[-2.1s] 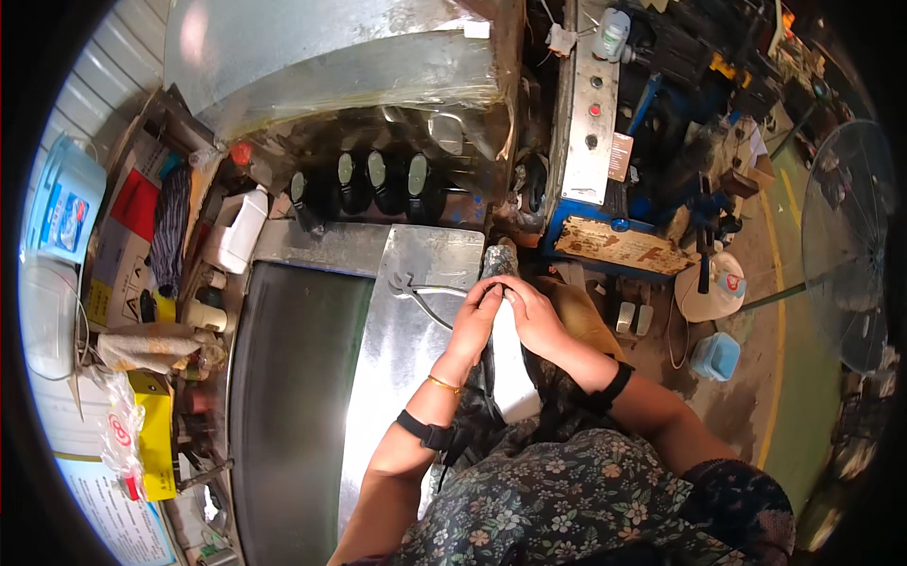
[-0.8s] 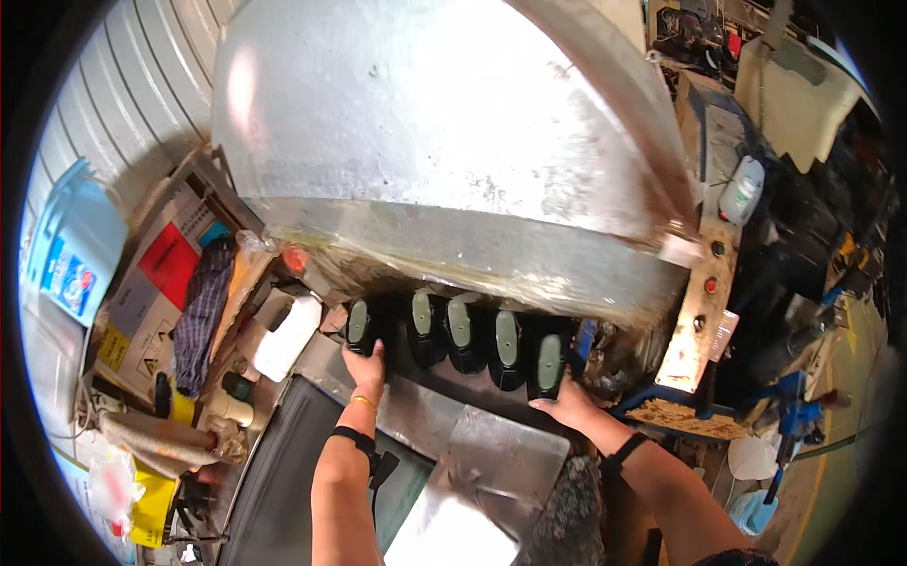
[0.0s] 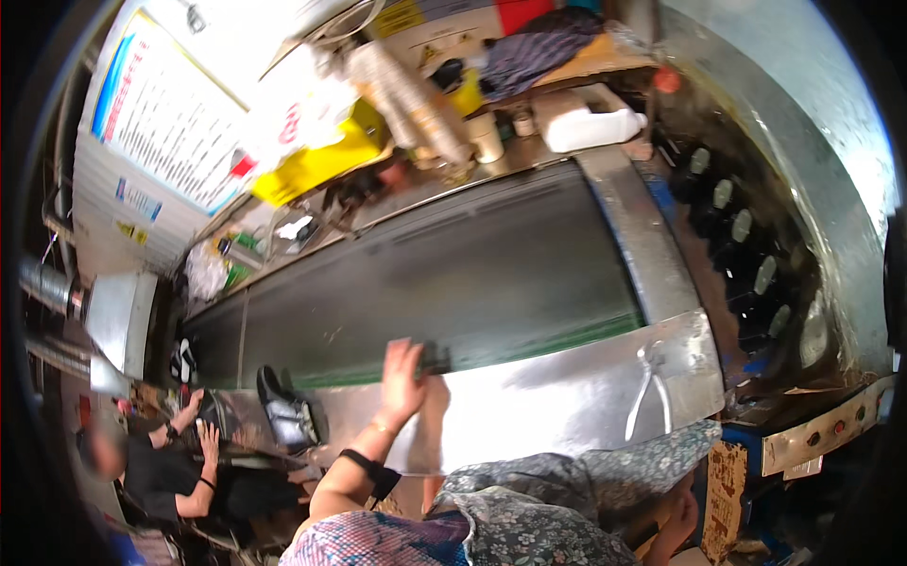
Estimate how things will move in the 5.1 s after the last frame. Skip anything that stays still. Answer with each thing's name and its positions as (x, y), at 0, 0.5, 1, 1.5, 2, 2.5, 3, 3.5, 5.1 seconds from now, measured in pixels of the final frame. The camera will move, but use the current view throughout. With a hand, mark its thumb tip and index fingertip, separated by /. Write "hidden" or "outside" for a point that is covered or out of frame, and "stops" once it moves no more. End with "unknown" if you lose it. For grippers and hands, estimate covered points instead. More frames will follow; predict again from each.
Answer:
black ankle boot on a last: (295, 420) (295, 420) (398, 452) (645, 462) (643, 506) (628, 473) (628, 520) (635, 514) (640, 518)
left hand: (425, 372)/(420, 347) (267, 381)/(257, 390) (361, 426)/(336, 401) (553, 502)/(587, 448) (643, 516)/(676, 473) (640, 477)/(682, 435) (642, 513)/(685, 478) (663, 495)/(687, 456) (681, 497)/(698, 478)
right hand: (685, 499)/(685, 494) (642, 498)/(659, 484) (610, 494)/(626, 479) (686, 516)/(726, 472) (675, 495)/(689, 473) (642, 470)/(674, 437) (647, 514)/(685, 490) (695, 513)/(661, 494) (701, 495)/(696, 467)

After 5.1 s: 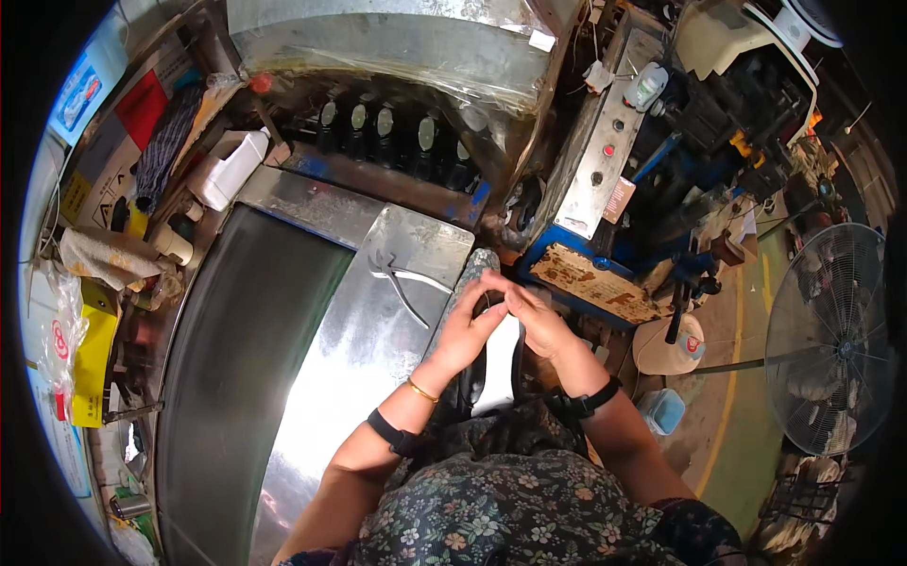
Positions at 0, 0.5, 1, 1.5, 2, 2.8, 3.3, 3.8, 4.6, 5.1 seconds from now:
black ankle boot on a last: (495, 354) (493, 356) (405, 383) (361, 188) (367, 180) stops
black ankle boot on a last: hidden hidden (197, 433) (197, 433) (197, 433) (351, 335) (494, 359) (494, 360) (502, 358) (481, 353)
left hand: (502, 310)/(501, 288) (498, 321)/(493, 285) (396, 320)/(404, 334) (352, 197)/(328, 172) (273, 306)/(243, 288) (358, 391)/(334, 365) (501, 346)/(476, 286) (493, 352)/(474, 288) (495, 329)/(483, 292) (465, 315)/(453, 323)
right hand: (512, 290)/(487, 284) (511, 313)/(496, 287) (431, 376)/(414, 352) (452, 304)/(449, 303) (461, 301)/(459, 297) (416, 280)/(416, 245) (483, 326)/(478, 295) (496, 347)/(498, 317) (503, 331)/(513, 321) (493, 333)/(505, 315)

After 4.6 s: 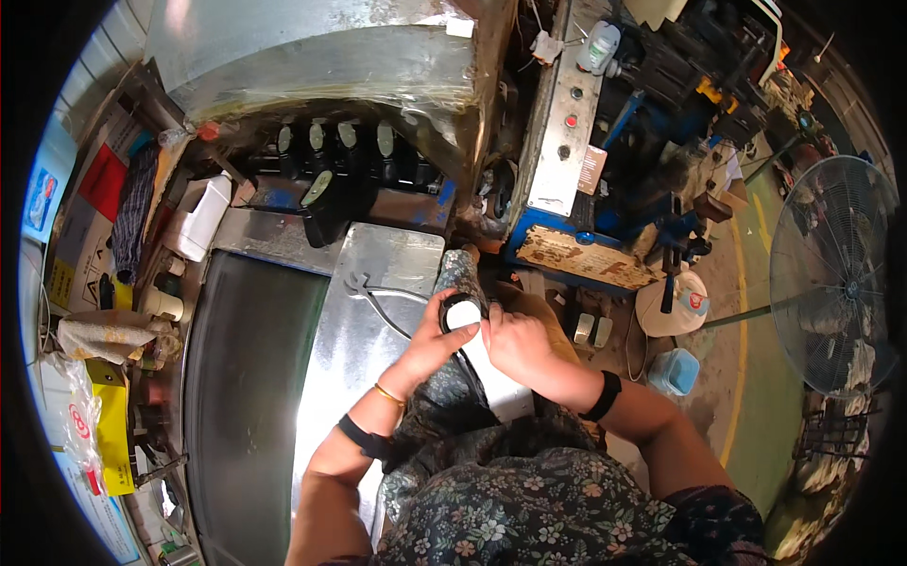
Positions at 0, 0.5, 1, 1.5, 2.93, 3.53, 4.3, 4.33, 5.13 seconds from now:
black ankle boot on a last: (486, 361) (464, 358) (465, 361) (477, 369) (465, 275) (361, 200) stops
left hand: (476, 331)/(460, 294) (445, 321)/(436, 330) (420, 336)/(437, 327) (474, 311)/(475, 291) (370, 406)/(367, 397) (469, 398)/(484, 388) (543, 393)/(553, 394) (540, 391)/(549, 391) (479, 406)/(478, 393)
right hand: (487, 329)/(496, 316) (476, 334)/(488, 312) (482, 357)/(491, 320) (480, 302)/(462, 299) (523, 266)/(515, 246) (478, 372)/(473, 360) (556, 406)/(569, 381) (555, 405)/(567, 380) (552, 391)/(556, 368)

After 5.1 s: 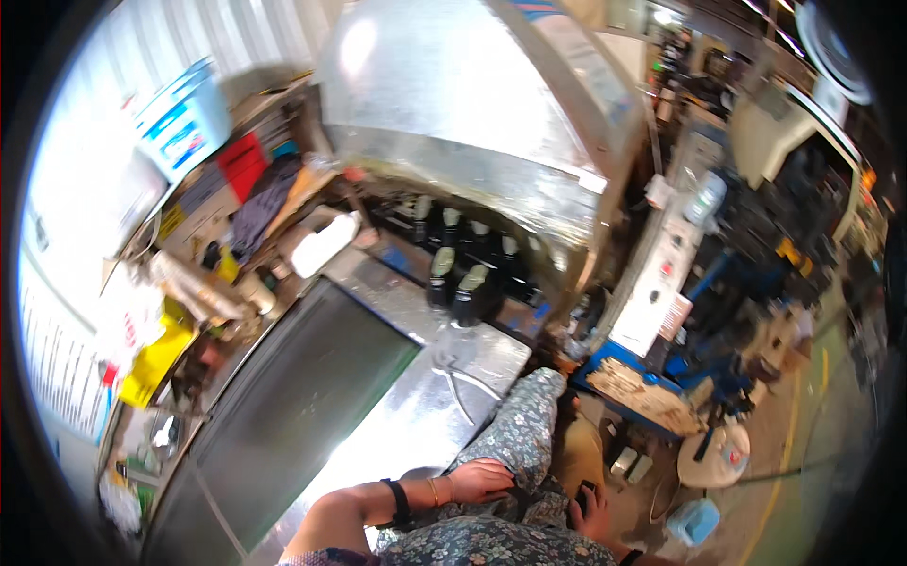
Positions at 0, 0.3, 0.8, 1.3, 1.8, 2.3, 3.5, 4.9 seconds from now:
left hand: (505, 498)/(509, 487) (514, 496)/(509, 492) (502, 500)/(506, 493) (502, 498)/(508, 493) (494, 503)/(495, 501) (497, 514)/(496, 514) (492, 532)/(496, 528) (494, 533)/(496, 530)
right hand: (571, 508)/(583, 490) (571, 478)/(577, 471) (576, 505)/(586, 488) (602, 488)/(624, 466) (686, 434)/(710, 435) (692, 433)/(695, 437) (700, 433)/(707, 436) (698, 433)/(703, 437)

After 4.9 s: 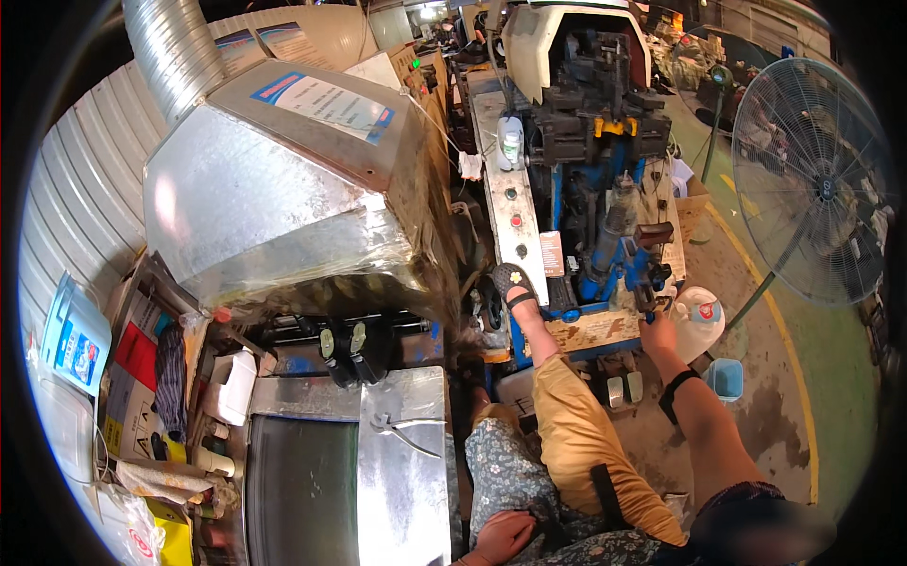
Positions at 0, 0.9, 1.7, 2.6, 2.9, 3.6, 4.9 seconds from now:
right hand: (643, 322)/(653, 321) (644, 320)/(654, 317) (644, 321)/(653, 318) (645, 319)/(654, 318) (645, 321)/(654, 320) (649, 319)/(658, 317) (603, 317)/(603, 299)

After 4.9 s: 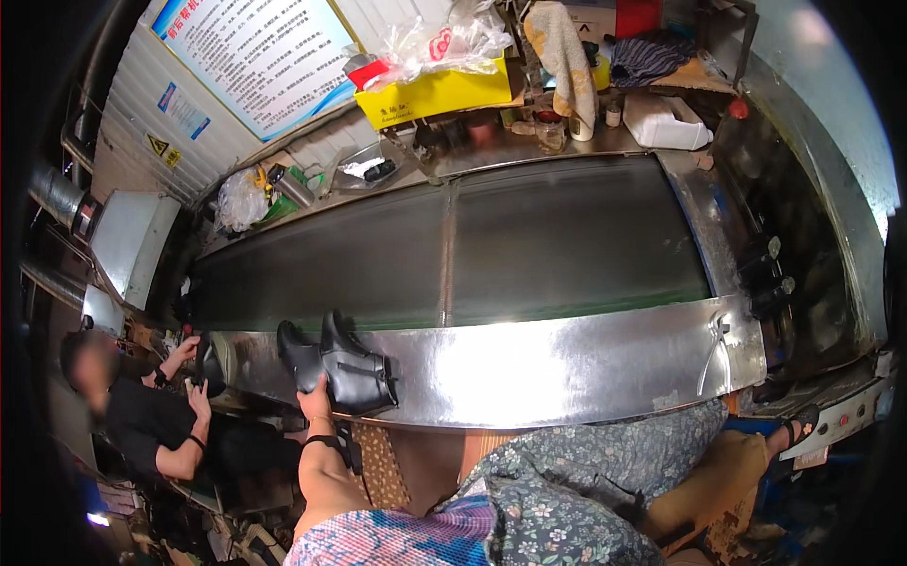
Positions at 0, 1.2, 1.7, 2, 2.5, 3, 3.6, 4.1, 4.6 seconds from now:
black ankle boot on a last: (302, 359) (559, 308) stops
black ankle boot on a last: (356, 371) (590, 385) (680, 447) (686, 438) (683, 447) (695, 443) (677, 448) (675, 419) (685, 434)
left hand: (324, 373)/(308, 385) (566, 448)/(581, 403) (716, 464)/(753, 411) (723, 446)/(748, 410) (709, 447)/(739, 407) (746, 426)/(760, 404) (722, 433)/(736, 409) (723, 399)/(699, 392) (726, 398)/(724, 402)
right hand: (762, 520)/(773, 518) (742, 516)/(754, 514) (742, 442)/(755, 431) (736, 431)/(755, 412) (731, 443)/(752, 428) (729, 455)/(722, 453) (716, 443)/(720, 449) (706, 433)/(718, 438) (706, 448)/(729, 449)

